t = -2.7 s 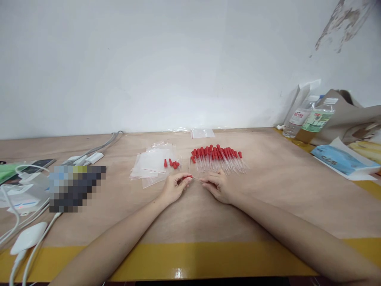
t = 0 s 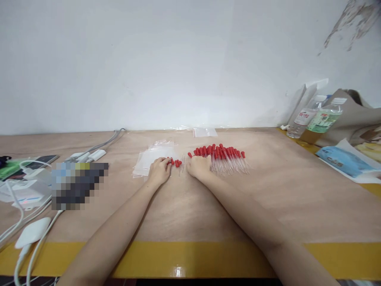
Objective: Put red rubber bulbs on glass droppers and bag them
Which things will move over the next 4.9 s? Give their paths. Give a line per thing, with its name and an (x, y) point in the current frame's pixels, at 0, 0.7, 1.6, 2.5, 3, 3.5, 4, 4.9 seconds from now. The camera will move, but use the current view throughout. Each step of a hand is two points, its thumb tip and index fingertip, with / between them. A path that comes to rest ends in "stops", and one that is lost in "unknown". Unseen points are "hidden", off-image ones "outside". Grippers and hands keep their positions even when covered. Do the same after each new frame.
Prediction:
red rubber bulb: (169, 160) (167, 158) (191, 173) (195, 182) (196, 180) (193, 151) hidden hidden
clear glass dropper tube: hidden (192, 159) (206, 177) (207, 182) (204, 181) (195, 160) hidden hidden
red rubber bulb: (179, 163) (179, 163) (179, 163) (179, 163) (179, 163) (179, 163) (179, 162) (188, 168)
clear glass dropper tube: hidden hidden hidden hidden hidden hidden (186, 164) (206, 170)
left hand: (170, 164)/(172, 160) (168, 161)/(169, 156) (193, 177)/(194, 174) (199, 185)/(200, 183) (198, 182)/(200, 179) (179, 165)/(179, 158) (181, 165)/(183, 160) (190, 170)/(190, 161)
right hand: (190, 164)/(193, 166) (192, 156)/(193, 162) (208, 180)/(205, 180) (211, 181)/(209, 183) (206, 181)/(207, 185) (197, 156)/(198, 156) (188, 161)/(190, 161) (214, 173)/(209, 170)

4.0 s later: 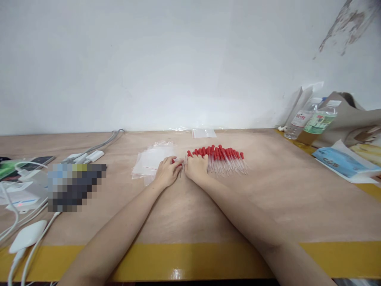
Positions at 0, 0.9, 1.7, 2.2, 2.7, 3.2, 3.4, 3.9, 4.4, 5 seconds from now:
red rubber bulb: (179, 163) (187, 169) (196, 175) (196, 178) (195, 178) (197, 178) (198, 181) (197, 183) (193, 172) (194, 151)
clear glass dropper tube: (185, 165) (206, 171) (205, 174) (204, 176) (203, 178) (204, 178) (204, 181) (203, 183) (205, 172) (195, 160)
left hand: (181, 166)/(183, 161) (190, 171)/(190, 162) (195, 179)/(200, 172) (196, 181)/(198, 177) (196, 181)/(198, 176) (197, 181)/(199, 177) (197, 182)/(200, 180) (198, 183)/(202, 181) (190, 184)/(183, 157) (186, 176)/(181, 158)
right hand: (187, 162)/(189, 162) (213, 174)/(208, 171) (211, 177)/(205, 174) (210, 177)/(207, 176) (211, 180)/(205, 179) (209, 180)/(202, 178) (208, 182)/(202, 179) (206, 183)/(200, 182) (204, 172)/(205, 175) (192, 156)/(195, 155)

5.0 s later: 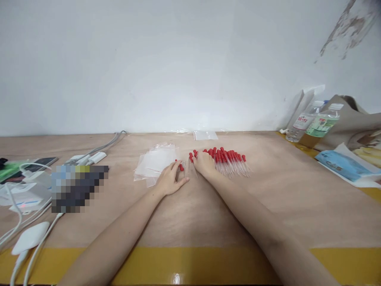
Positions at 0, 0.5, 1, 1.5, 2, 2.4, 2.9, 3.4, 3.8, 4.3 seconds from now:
red rubber bulb: (176, 161) (178, 165) (174, 161) (196, 175) (196, 176) (198, 182) (198, 182) (198, 185) (195, 176) (199, 150)
clear glass dropper tube: hidden (184, 170) (204, 175) (208, 176) (208, 179) (208, 182) (206, 182) (205, 185) (206, 179) (201, 159)
left hand: (188, 179)/(183, 160) (177, 169)/(182, 157) (175, 163)/(177, 157) (196, 178)/(199, 176) (199, 178)/(199, 177) (200, 184)/(201, 184) (200, 183)/(202, 182) (202, 187)/(203, 187) (195, 178)/(197, 171) (185, 171)/(188, 167)
right hand: (194, 158)/(197, 156) (186, 163)/(188, 164) (210, 176)/(207, 175) (213, 180)/(209, 177) (210, 182)/(206, 180) (211, 182)/(205, 182) (212, 182)/(207, 182) (207, 185)/(204, 187) (205, 179)/(206, 181) (198, 155)/(200, 157)

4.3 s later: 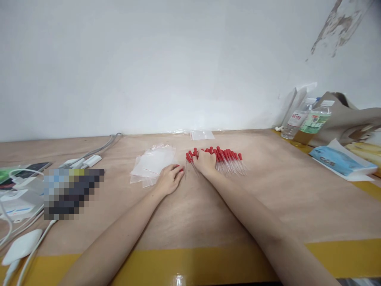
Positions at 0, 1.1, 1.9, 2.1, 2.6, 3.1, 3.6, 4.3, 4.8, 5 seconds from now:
red rubber bulb: (181, 168) (182, 171) (192, 177) (193, 180) (192, 180) (193, 184) (192, 181) (192, 151) stops
clear glass dropper tube: (186, 169) (201, 166) (202, 178) (202, 180) (202, 180) (202, 184) (202, 182) (194, 160) hidden hidden
left hand: (182, 172)/(185, 168) (185, 173)/(185, 170) (194, 180)/(195, 176) (194, 182)/(196, 180) (196, 182)/(196, 179) (197, 187)/(197, 185) (195, 182)/(196, 179) (188, 180)/(185, 170) stops
right hand: (195, 156)/(197, 157) (204, 169)/(201, 168) (205, 181)/(201, 179) (205, 182)/(200, 180) (205, 181)/(201, 180) (204, 184)/(198, 185) (203, 182)/(199, 181) (193, 157)/(194, 155) (206, 180)/(203, 178) (217, 197)/(208, 186)

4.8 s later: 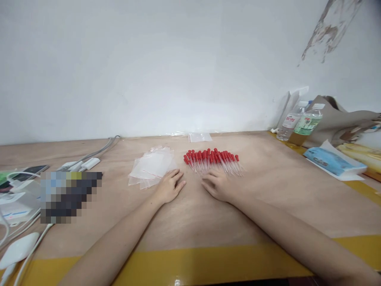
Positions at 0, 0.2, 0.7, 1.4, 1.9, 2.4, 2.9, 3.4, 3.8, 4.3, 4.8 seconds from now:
small clear zip bag: (150, 166) (150, 166) (151, 166) (211, 190) (206, 200) (206, 196) stops
left hand: (185, 182)/(183, 172) (185, 181)/(183, 172) (164, 171)/(159, 171) (195, 192)/(202, 191) (192, 188)/(188, 182) (196, 195)/(187, 180) (202, 193)/(195, 191) (197, 208)/(204, 200) (191, 209)/(200, 191) (191, 154)/(187, 152) (188, 144)/(186, 148)
right hand: (204, 182)/(202, 179) (215, 198)/(206, 187) (213, 196)/(205, 186) (228, 175)/(222, 168) (213, 206)/(205, 190) (211, 201)/(204, 187) (211, 200)/(204, 187) (216, 198)/(207, 185) (217, 192)/(210, 187) stops

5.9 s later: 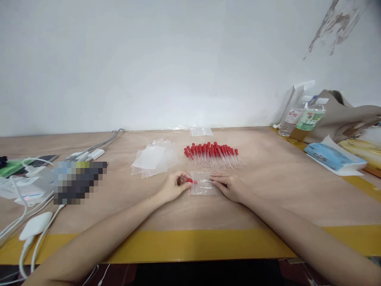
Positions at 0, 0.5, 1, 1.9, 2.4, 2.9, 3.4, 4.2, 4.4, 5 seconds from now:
glass dropper with red bulb: hidden (190, 153) (190, 153) (192, 151) (176, 154) (176, 176) (192, 182) (200, 185) stops
left hand: (192, 184)/(190, 181) (190, 185)/(189, 183) (193, 190)/(192, 185) (195, 144)/(194, 146) (171, 143)/(169, 146) (170, 171)/(168, 170) (184, 184)/(183, 181) (187, 189)/(192, 179) (181, 174)/(184, 169) (187, 146)/(186, 149)
right hand: (214, 183)/(207, 179) (220, 189)/(213, 177) (220, 198)/(212, 181) (219, 197)/(211, 182) (218, 197)/(211, 182) (218, 197)/(211, 182) (217, 196)/(209, 181) (218, 195)/(210, 180) stops

